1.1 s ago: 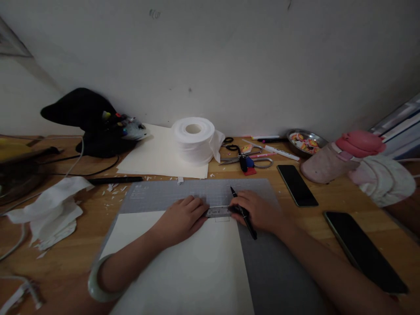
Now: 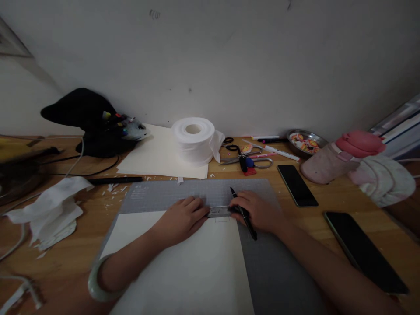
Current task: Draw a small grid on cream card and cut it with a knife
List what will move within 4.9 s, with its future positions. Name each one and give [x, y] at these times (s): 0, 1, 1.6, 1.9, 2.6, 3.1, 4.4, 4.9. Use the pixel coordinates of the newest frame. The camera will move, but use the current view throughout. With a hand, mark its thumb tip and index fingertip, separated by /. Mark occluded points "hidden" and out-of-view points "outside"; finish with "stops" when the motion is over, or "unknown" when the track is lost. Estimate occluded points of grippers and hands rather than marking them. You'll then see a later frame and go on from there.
black pen: [244, 214] [255, 199] [249, 196] [249, 195] [247, 196] [240, 201] [245, 201] [250, 198]
left hand: [206, 218]/[208, 212] [208, 222]/[210, 214] [206, 224]/[218, 217] stops
right hand: [234, 216]/[230, 210] [239, 196]/[234, 201] [236, 195]/[239, 198] [236, 194]/[240, 197] [234, 198]/[237, 199] [232, 205]/[227, 203] [235, 202]/[234, 204] [240, 199]/[241, 202]

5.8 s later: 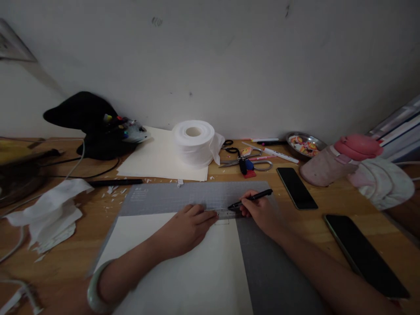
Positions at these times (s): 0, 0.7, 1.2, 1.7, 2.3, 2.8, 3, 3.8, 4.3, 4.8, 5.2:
metal ruler: [220, 214] [220, 214] [218, 213] [218, 214] [219, 223] [219, 221] stops
black pen: [251, 199] [256, 188] [253, 193] [244, 206] [242, 214] [240, 213] [239, 212] [241, 209] stops
left hand: [206, 228]/[219, 219] [207, 222]/[211, 214] [203, 223]/[207, 220] [204, 223]/[207, 221] [207, 230]/[208, 231] [208, 226]/[211, 224] stops
right hand: [242, 200]/[243, 202] [252, 186]/[250, 189] [244, 191]/[244, 195] [237, 207]/[230, 204] [238, 220]/[235, 215] [236, 219]/[235, 215] [234, 216]/[233, 212] [237, 212]/[234, 210] [239, 211]/[237, 213] stops

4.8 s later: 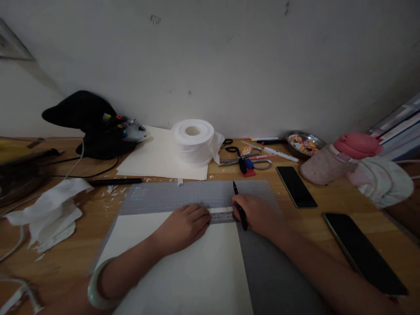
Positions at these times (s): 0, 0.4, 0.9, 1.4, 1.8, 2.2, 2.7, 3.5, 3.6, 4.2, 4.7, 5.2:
black pen: [240, 207] [240, 207] [240, 207] [249, 198] [242, 201] [242, 200] [243, 200] [241, 200] [240, 201] [242, 198] [241, 200] [239, 201]
right hand: [239, 211]/[236, 212] [241, 212]/[238, 213] [240, 211]/[235, 211] [242, 194]/[235, 196] [234, 200]/[236, 203] [233, 200]/[235, 203] [235, 198]/[236, 201] [233, 200]/[234, 203] [232, 201]/[234, 203] [234, 197]/[235, 201] [232, 200]/[234, 202] [231, 201]/[234, 203]

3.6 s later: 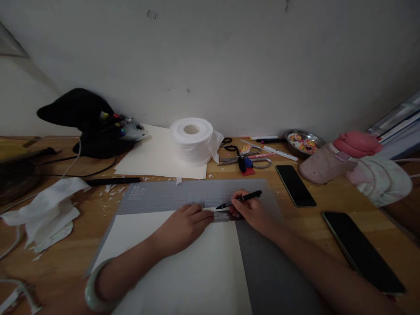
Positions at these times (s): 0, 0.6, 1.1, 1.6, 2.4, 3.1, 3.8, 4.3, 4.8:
black pen: [239, 200] [241, 198] [240, 199] [239, 200] [239, 201] [237, 202] [242, 201] [247, 198] [248, 197]
right hand: [231, 200]/[233, 202] [233, 197]/[234, 200] [231, 199]/[233, 201] [230, 200]/[233, 202] [231, 201]/[232, 204] [229, 203]/[232, 205] [234, 201]/[235, 204] [239, 197]/[241, 200] [239, 196]/[242, 199]

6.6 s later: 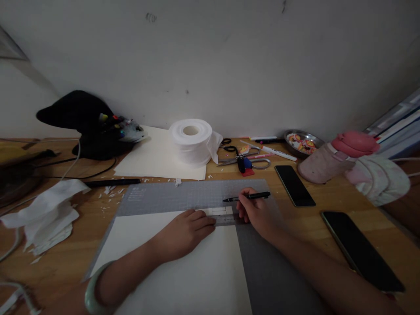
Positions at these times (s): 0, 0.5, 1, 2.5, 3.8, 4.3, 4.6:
black pen: [247, 197] [248, 195] [248, 196] [248, 195] [238, 205] stops
right hand: [239, 195]/[239, 199] [240, 192]/[241, 197] [239, 193]/[241, 197] [240, 192]/[241, 197] [230, 204]/[231, 209] stops

